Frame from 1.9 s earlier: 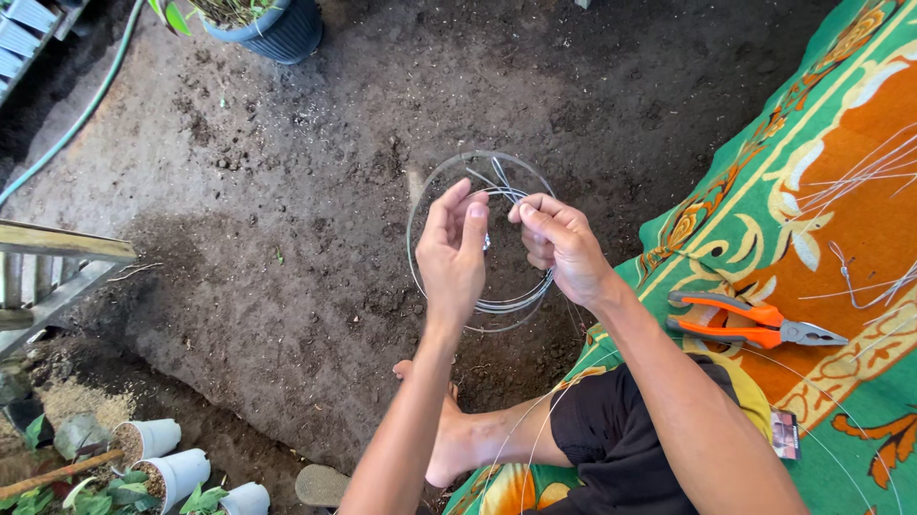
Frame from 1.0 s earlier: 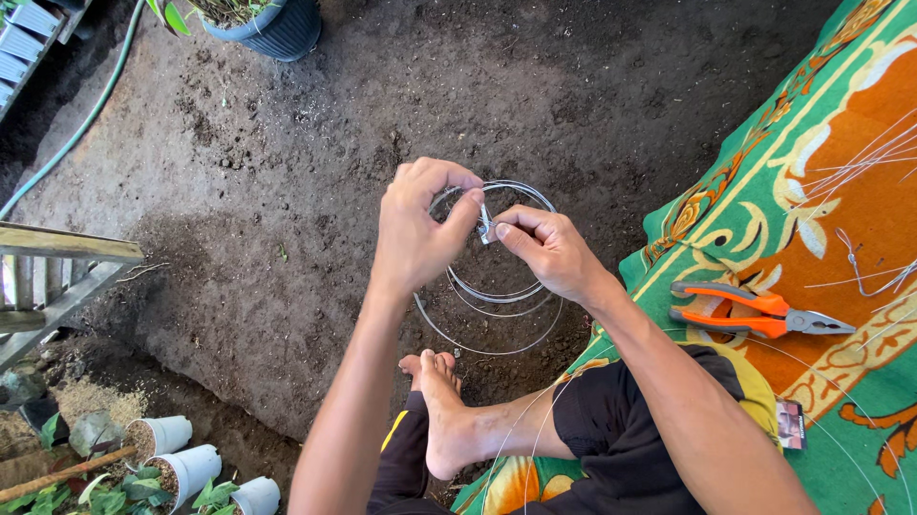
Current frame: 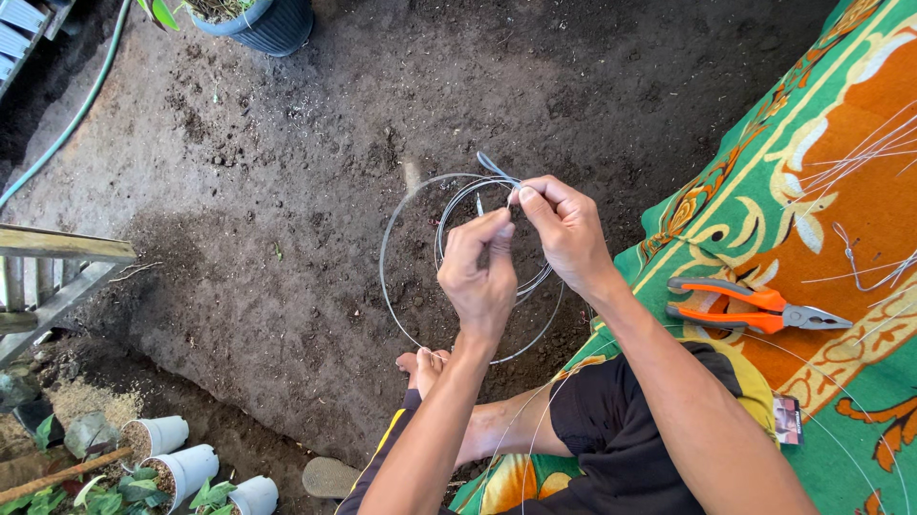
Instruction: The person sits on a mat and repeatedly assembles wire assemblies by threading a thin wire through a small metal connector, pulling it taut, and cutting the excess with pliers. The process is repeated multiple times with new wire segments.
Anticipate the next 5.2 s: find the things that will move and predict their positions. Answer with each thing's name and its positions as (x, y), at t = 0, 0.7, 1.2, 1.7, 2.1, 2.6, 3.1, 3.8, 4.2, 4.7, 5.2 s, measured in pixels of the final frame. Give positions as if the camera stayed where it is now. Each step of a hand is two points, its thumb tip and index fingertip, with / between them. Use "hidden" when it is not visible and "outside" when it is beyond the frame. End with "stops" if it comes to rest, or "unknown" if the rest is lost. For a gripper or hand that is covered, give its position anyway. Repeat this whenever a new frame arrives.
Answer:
thin silver wire: (510, 203) (508, 203) (499, 215) (507, 211) (508, 211) (508, 209) (515, 211) (510, 215) (508, 223) (518, 210) (517, 214)
left hand: (508, 228)/(504, 216) (492, 214)/(503, 190) (492, 223)/(490, 207) (504, 212)/(494, 210) (503, 204)/(489, 204) (504, 206)/(500, 208) (500, 216)/(510, 198) (503, 219)/(494, 218) (501, 223)/(494, 233) (505, 227)/(510, 199) (515, 216)/(502, 206)
right hand: (525, 196)/(515, 205) (518, 207)/(507, 221) (508, 219)/(499, 226) (511, 220)/(505, 225) (514, 221)/(506, 221) (513, 222)/(507, 225) (521, 218)/(513, 227) (515, 226)/(515, 231) (514, 230)/(514, 232) (527, 215)/(518, 224) (520, 219)/(514, 225)

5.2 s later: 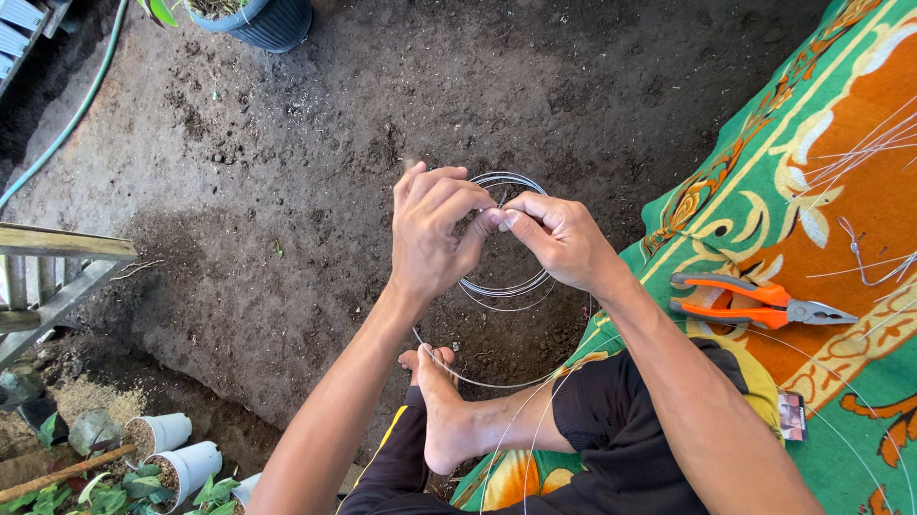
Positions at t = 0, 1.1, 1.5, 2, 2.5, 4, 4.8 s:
left hand: (500, 214)/(487, 204) (494, 212)/(489, 229) (492, 218)/(494, 192) (485, 219)/(497, 195) (495, 220)/(491, 217) stops

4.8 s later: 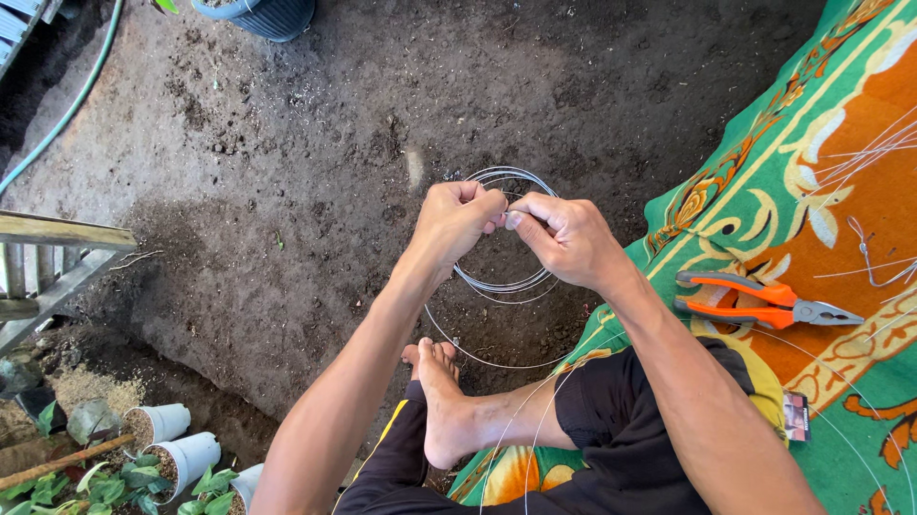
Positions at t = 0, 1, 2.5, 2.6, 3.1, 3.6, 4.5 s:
left hand: (507, 196)/(500, 212) (492, 216)/(500, 202) (510, 209)/(509, 200) (504, 203)/(505, 196) (510, 199)/(495, 205) (489, 193)/(483, 164) (494, 219)/(492, 219)

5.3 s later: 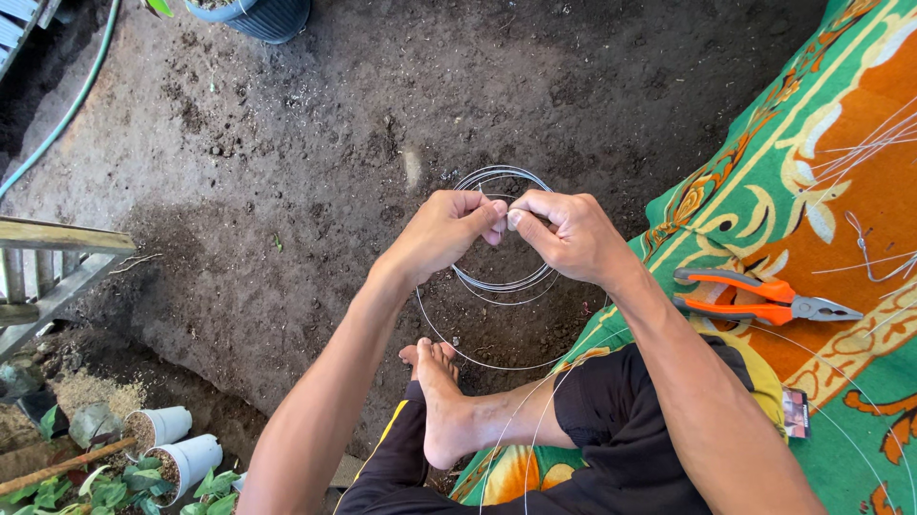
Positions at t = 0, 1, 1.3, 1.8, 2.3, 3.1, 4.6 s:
thin silver wire: (507, 212) (509, 205) (514, 202) (514, 194) (515, 200) (512, 198) (513, 191)
left hand: (504, 206)/(503, 230) (502, 209)/(496, 196) (504, 197)/(496, 196) (499, 201)/(495, 177) (490, 205)/(504, 184) (494, 214)/(498, 185) (483, 178)/(493, 168)
right hand: (515, 218)/(514, 226) (518, 209)/(516, 223) (521, 210)/(520, 219) (525, 202)/(523, 216) stops

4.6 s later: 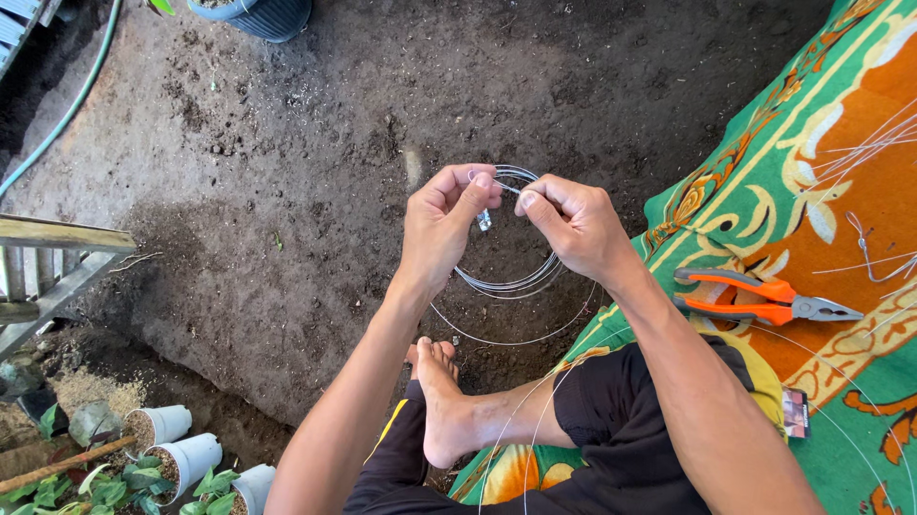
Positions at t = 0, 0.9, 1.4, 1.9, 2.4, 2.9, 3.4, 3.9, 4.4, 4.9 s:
thin silver wire: (513, 190) (524, 188) (518, 196) (511, 200) (514, 187) (507, 195) (508, 195) (510, 200) (505, 205) (528, 176)
left hand: (484, 177)/(493, 168) (520, 227)/(531, 192) (506, 196)/(502, 183) (498, 187)/(509, 193) (520, 203)/(489, 182) (494, 198)/(497, 182) (493, 196)/(500, 180) (501, 203)/(502, 184) (503, 211)/(505, 198) (507, 199)/(491, 152)
right hand: (527, 199)/(523, 212) (531, 190)/(528, 196) (523, 199)/(522, 205) (521, 203)/(520, 208) (526, 195)/(523, 195) (520, 206)/(513, 207) (520, 208)/(510, 208) (520, 212)/(510, 217) (515, 220)/(508, 231) (533, 188)/(515, 192)

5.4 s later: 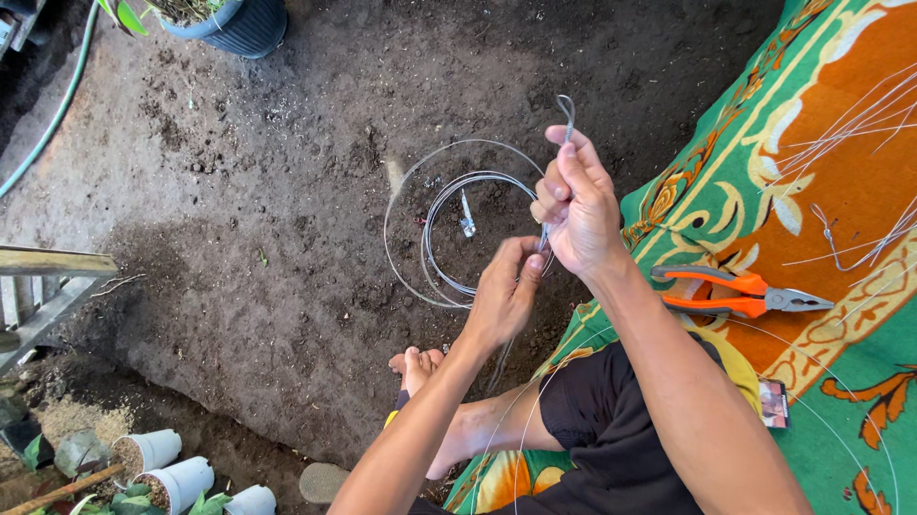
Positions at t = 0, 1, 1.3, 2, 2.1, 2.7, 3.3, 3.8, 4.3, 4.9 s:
thin silver wire: (545, 236) (530, 213) (530, 225) (525, 235) (524, 222) (543, 201) (529, 188) (528, 163) (565, 145) (578, 136)
orange-handled pliers: (745, 295) (745, 295) (745, 295) (745, 295) (745, 295) (745, 295) (745, 295) (745, 295) (749, 293) (682, 277)
left hand: (541, 258)/(543, 245) (511, 241)/(511, 225) (507, 251)/(510, 234) (485, 265)/(489, 258) (480, 262)/(484, 258) (489, 259)/(495, 259) (490, 249)/(501, 255) (487, 234)/(475, 223) (693, 324)/(690, 284) (646, 302)/(637, 276)
right hand: (573, 147)/(555, 136) (621, 115)/(584, 130) (633, 121)/(596, 148) (701, 94)/(652, 113) (666, 103)/(628, 102) (608, 124)/(591, 123) (534, 166)/(522, 165) (505, 200)/(498, 195) (544, 160)/(535, 152) (552, 149)/(544, 142)

